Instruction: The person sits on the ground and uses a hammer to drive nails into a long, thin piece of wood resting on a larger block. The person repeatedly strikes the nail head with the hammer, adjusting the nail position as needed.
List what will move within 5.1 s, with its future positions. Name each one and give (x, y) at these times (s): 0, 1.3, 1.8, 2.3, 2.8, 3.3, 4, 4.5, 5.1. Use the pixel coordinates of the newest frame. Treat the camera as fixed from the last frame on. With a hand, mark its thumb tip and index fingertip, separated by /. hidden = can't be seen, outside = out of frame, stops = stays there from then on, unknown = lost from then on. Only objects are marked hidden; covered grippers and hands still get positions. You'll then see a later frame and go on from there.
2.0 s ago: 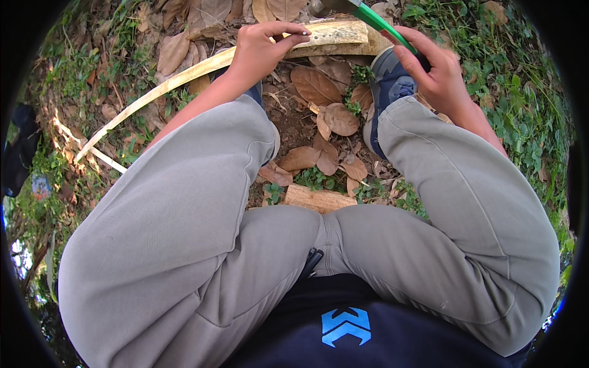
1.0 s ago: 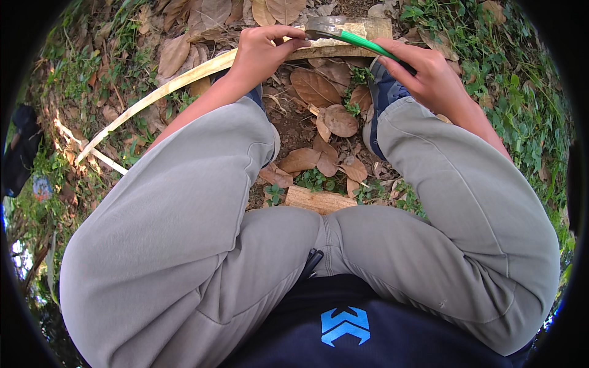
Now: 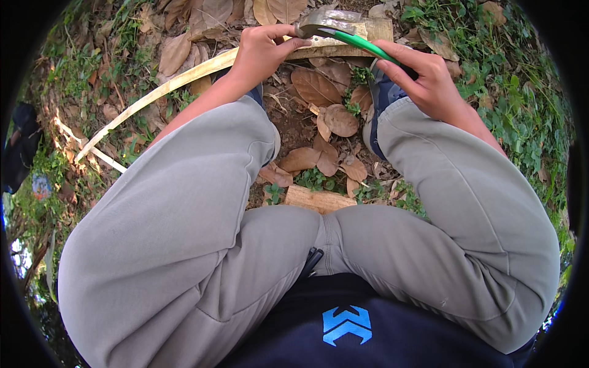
green-handled claw hammer: (357, 41) (358, 50) (354, 54) (352, 54) (353, 44) (363, 52) (398, 24) (378, 57) (379, 40)
long thin curved wood strip: (210, 65) (213, 64) (212, 65) (211, 67) (209, 67) (205, 68) (194, 73) stops
left hand: (304, 42)/(301, 35) (298, 39)/(300, 31) (296, 38)/(300, 29) (295, 40)/(301, 32) (300, 40)/(302, 32) (302, 41)/(302, 32) (271, 67)/(272, 37) (269, 59)/(275, 38) (270, 58)/(276, 37)
right hand: (383, 67)/(373, 44) (382, 70)/(370, 48) (381, 73)/(369, 52) (380, 73)/(365, 51) (378, 67)/(368, 43) (380, 72)/(369, 49) (416, 72)/(400, 39) (402, 81)/(399, 64) (405, 68)/(399, 56)

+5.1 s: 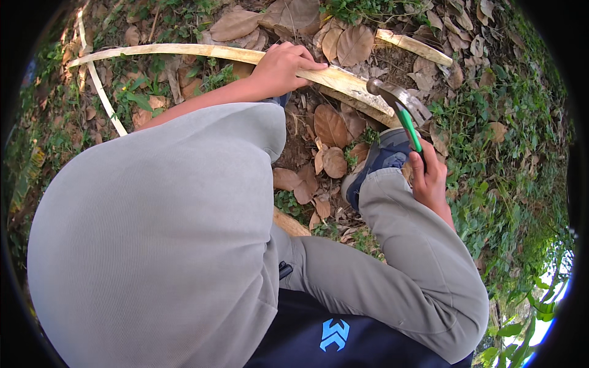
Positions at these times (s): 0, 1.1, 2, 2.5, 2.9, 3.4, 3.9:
green-handled claw hammer: (406, 121) (398, 133) (408, 136) (396, 127) (401, 125) (404, 120) (395, 115)

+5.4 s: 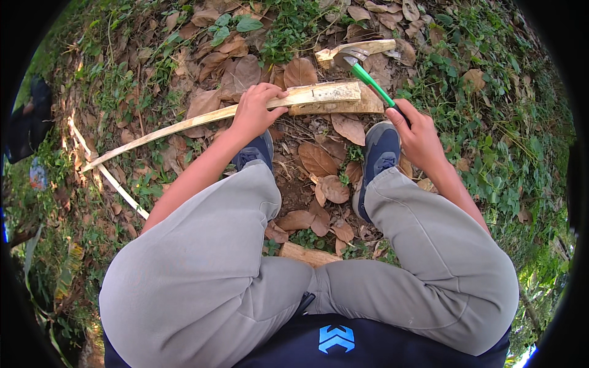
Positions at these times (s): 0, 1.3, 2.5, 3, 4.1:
green-handled claw hammer: (371, 84) (387, 68) (349, 74) (347, 73) (352, 113)
short wood piece: (357, 49) (337, 70) (324, 91) hidden hidden
left hand: (281, 108)/(283, 95) (278, 120)/(282, 108) (279, 121)/(285, 109) (282, 114)/(286, 100) (287, 116)/(290, 102)
right hand: (390, 111)/(392, 109) (405, 84)/(411, 91) (366, 81)/(370, 80) (365, 81)/(367, 81) (381, 133)/(385, 129)

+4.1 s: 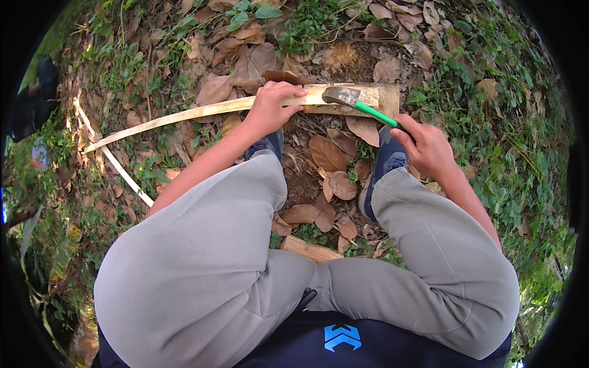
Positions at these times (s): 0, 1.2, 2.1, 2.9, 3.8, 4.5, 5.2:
green-handled claw hammer: (367, 109) (364, 110) (379, 99) (365, 106) (365, 105) (368, 105) (392, 91)
right hand: (395, 132)/(399, 128) (387, 135)/(393, 133) (397, 129)/(401, 127) (393, 134)/(398, 131) (396, 129)/(398, 123) (397, 131)/(399, 129) (411, 124)/(414, 120)

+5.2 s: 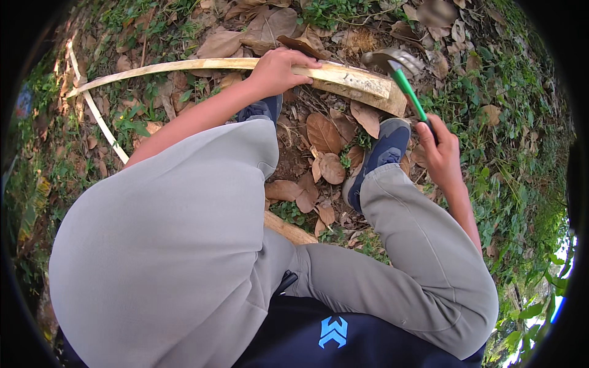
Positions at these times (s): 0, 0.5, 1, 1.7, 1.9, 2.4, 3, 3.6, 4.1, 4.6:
green-handled claw hammer: (406, 88) (418, 92) (400, 90) (372, 107) (410, 91) (387, 98) (364, 110) (391, 98) (390, 95) (402, 93)
right hand: (418, 124)/(420, 121) (425, 148)/(426, 152) (376, 140)/(381, 155) (364, 147)/(370, 162) (380, 137)/(384, 143) (367, 144)/(373, 151) (357, 150)/(363, 158) (368, 148)/(370, 160) (360, 146)/(365, 155) (367, 143)/(370, 151)

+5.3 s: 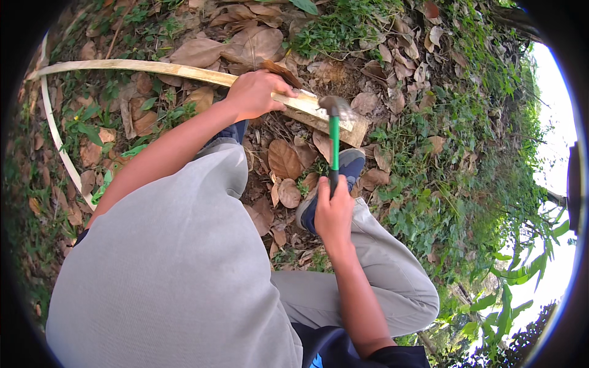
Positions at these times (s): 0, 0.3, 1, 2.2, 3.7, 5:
green-handled claw hammer: (334, 140) (376, 134) (333, 138) (323, 132) (392, 128) (328, 127)
right hand: (325, 178)/(327, 186) (340, 175)/(337, 184) (324, 177)/(327, 185) (320, 179)/(324, 185) (360, 169)/(354, 176) (325, 172)/(327, 181)

